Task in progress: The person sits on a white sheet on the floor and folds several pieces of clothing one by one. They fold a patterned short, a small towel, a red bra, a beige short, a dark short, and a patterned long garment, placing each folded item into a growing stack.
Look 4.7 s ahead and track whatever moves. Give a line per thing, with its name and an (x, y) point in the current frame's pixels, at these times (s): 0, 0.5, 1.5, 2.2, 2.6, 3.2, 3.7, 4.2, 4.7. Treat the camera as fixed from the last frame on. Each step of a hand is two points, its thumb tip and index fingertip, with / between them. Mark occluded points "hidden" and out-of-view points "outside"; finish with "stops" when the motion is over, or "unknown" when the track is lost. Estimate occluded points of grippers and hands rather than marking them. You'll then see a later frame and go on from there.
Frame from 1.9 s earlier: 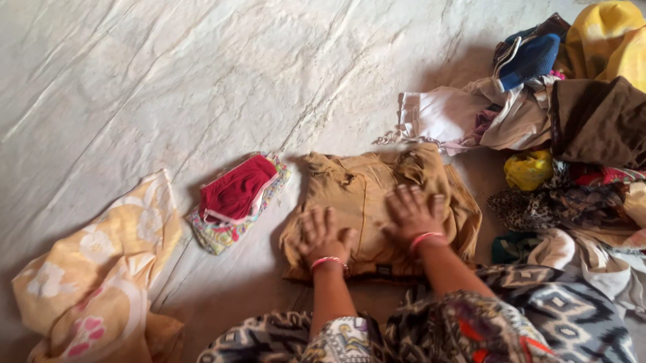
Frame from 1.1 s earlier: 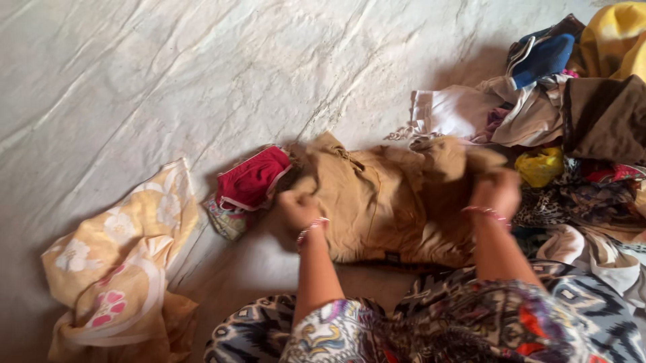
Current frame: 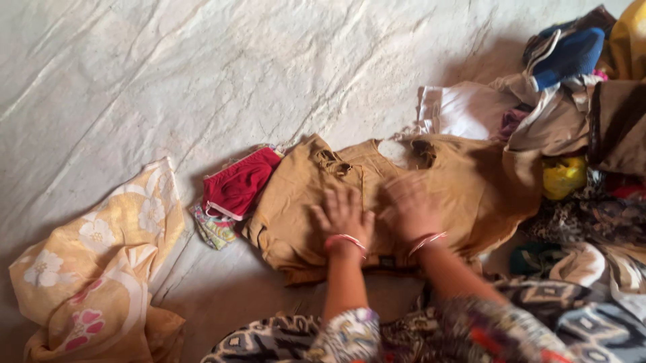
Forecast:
beige shorts: (392, 205) (394, 212) (423, 203) (419, 205) (420, 203) (428, 200) (416, 202) stops
left hand: (362, 215)/(337, 189) (317, 222)/(286, 207) (359, 248)/(340, 219) (393, 268)/(390, 259) (363, 238)/(341, 215) (361, 175)/(350, 152) (340, 205)/(324, 181) (352, 234)/(328, 214) (373, 239)/(353, 212)
right hand: (397, 209)/(403, 177) (437, 199)/(470, 178) (386, 206)/(420, 173) (402, 154)/(424, 133) (368, 221)/(378, 188) (372, 221)/(379, 189) (382, 215)/(399, 185) (387, 235)/(402, 204) (396, 203)/(407, 181)

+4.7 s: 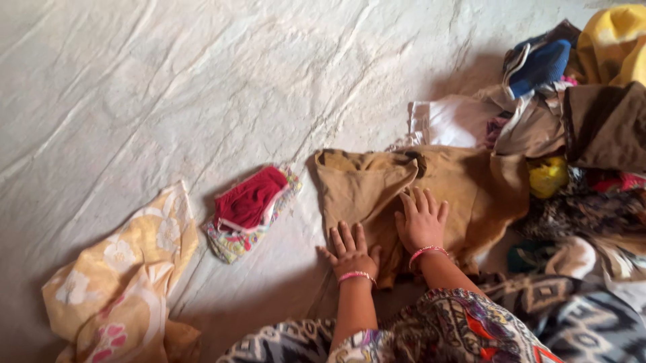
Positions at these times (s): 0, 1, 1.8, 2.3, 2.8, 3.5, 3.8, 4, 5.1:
beige shorts: (416, 210) (420, 214) (420, 217) (410, 215) (368, 193) (371, 199) (369, 197) (365, 196) (371, 197)
left hand: (377, 248)/(357, 224) (385, 256)/(360, 228) (456, 280)/(463, 260) (440, 250)/(426, 243) (357, 242)/(335, 239) (377, 239)/(358, 220) (370, 247)/(356, 228) (370, 251)/(353, 229) (373, 238)/(355, 221)
right hand: (396, 212)/(405, 191) (397, 229)/(399, 199) (497, 207)/(510, 199) (491, 168)/(492, 171) (353, 241)/(353, 211) (379, 245)/(380, 218) (359, 245)/(350, 220) (354, 206)/(352, 181) (381, 209)/(389, 179)

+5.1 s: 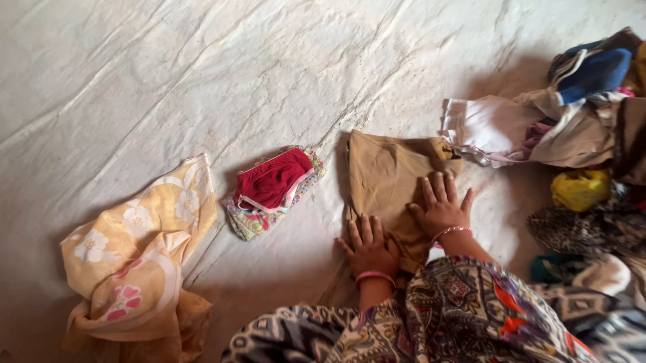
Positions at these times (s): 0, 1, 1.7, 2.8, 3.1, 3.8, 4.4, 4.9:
beige shorts: (396, 192) (400, 207) (405, 217) (410, 225) (410, 225) (399, 218) (403, 220) (404, 220)
left hand: (391, 234)/(374, 214) (351, 234)/(354, 240) (383, 224)/(372, 206) (153, 274)/(166, 240) outside (403, 233)/(395, 217) (390, 223)/(361, 202) (403, 216)/(385, 189)
right hand: (404, 205)/(416, 176) (424, 254)/(419, 240) (418, 215)/(424, 204) outside/(365, 344) outside/(376, 346) (398, 224)/(403, 203) (412, 226)/(427, 196) (395, 214)/(401, 184)

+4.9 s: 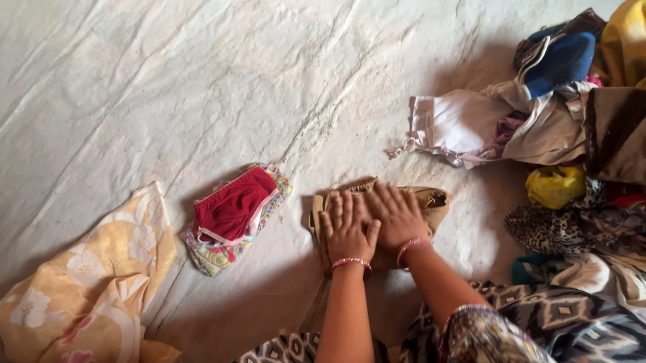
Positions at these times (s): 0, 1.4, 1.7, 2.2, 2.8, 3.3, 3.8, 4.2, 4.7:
beige shorts: (380, 222) (375, 224) (375, 224) (377, 226) (376, 233) (248, 192) (186, 212) (215, 207) (199, 218)
left hand: (378, 218)/(357, 192) (361, 231)/(339, 209) (355, 215)/(331, 197) (349, 217)/(321, 199) (347, 216)/(327, 213) (205, 195)/(193, 190) (237, 228)/(218, 211) (249, 221)/(226, 208) (289, 220)/(267, 200)
right hand: (370, 216)/(372, 185) (381, 228)/(390, 196) (385, 213)/(397, 184) (398, 203)/(407, 178) (393, 227)/(404, 209) (286, 183)/(276, 153) (228, 202)/(217, 169) (295, 191)/(290, 169) (439, 169)/(436, 159)

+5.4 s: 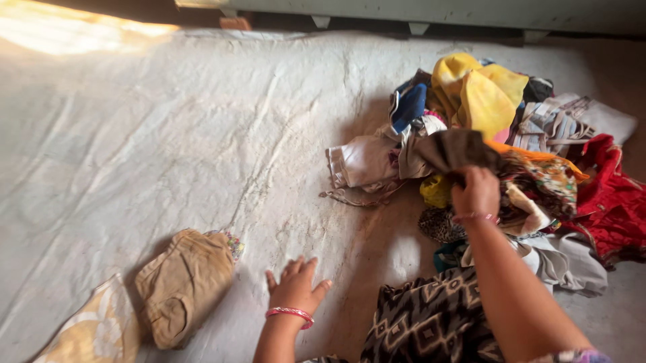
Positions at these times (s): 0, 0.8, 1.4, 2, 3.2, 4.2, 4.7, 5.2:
dark brown shorts: (459, 153) (352, 261) (323, 263) (316, 264) (318, 251) (318, 275) stops
left hand: (328, 283)/(312, 259) (320, 272)/(310, 273) (318, 278)/(297, 262) (312, 278)/(293, 263) (297, 265)/(290, 259) (289, 280)/(271, 272) (297, 284)/(274, 275) (321, 277)/(302, 261)
right hand: (457, 186)/(459, 171) (361, 246)/(376, 227) (316, 285)/(305, 261) (314, 262)/(318, 233) (343, 247)/(339, 227) (310, 291)/(306, 260) (330, 278)/(332, 249) (318, 295)/(309, 269)

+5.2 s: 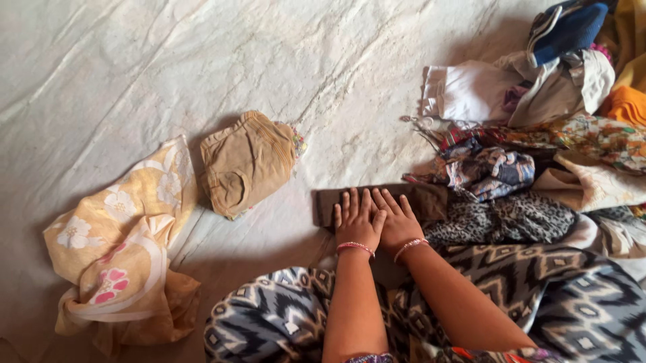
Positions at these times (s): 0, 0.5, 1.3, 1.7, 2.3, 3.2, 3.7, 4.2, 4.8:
dark brown shorts: (378, 206) (383, 210) (384, 208) (379, 211) (380, 193) (342, 200) (325, 119) (312, 95) (314, 108)
left hand: (380, 205)/(364, 184) (355, 204)/(333, 190) (359, 199)/(336, 186) (370, 207)/(351, 189) (346, 182)/(345, 183) (337, 192)/(337, 180) (286, 144)/(250, 143) (304, 146)/(280, 146) (307, 164)/(274, 156)
right hand: (371, 221)/(369, 193) (403, 206)/(414, 182) (408, 198)/(419, 174) (391, 212)/(393, 188) (410, 207)/(408, 174) (369, 231)/(363, 195) (356, 135)/(353, 125) (327, 119)/(323, 115) (497, 162)/(503, 148)

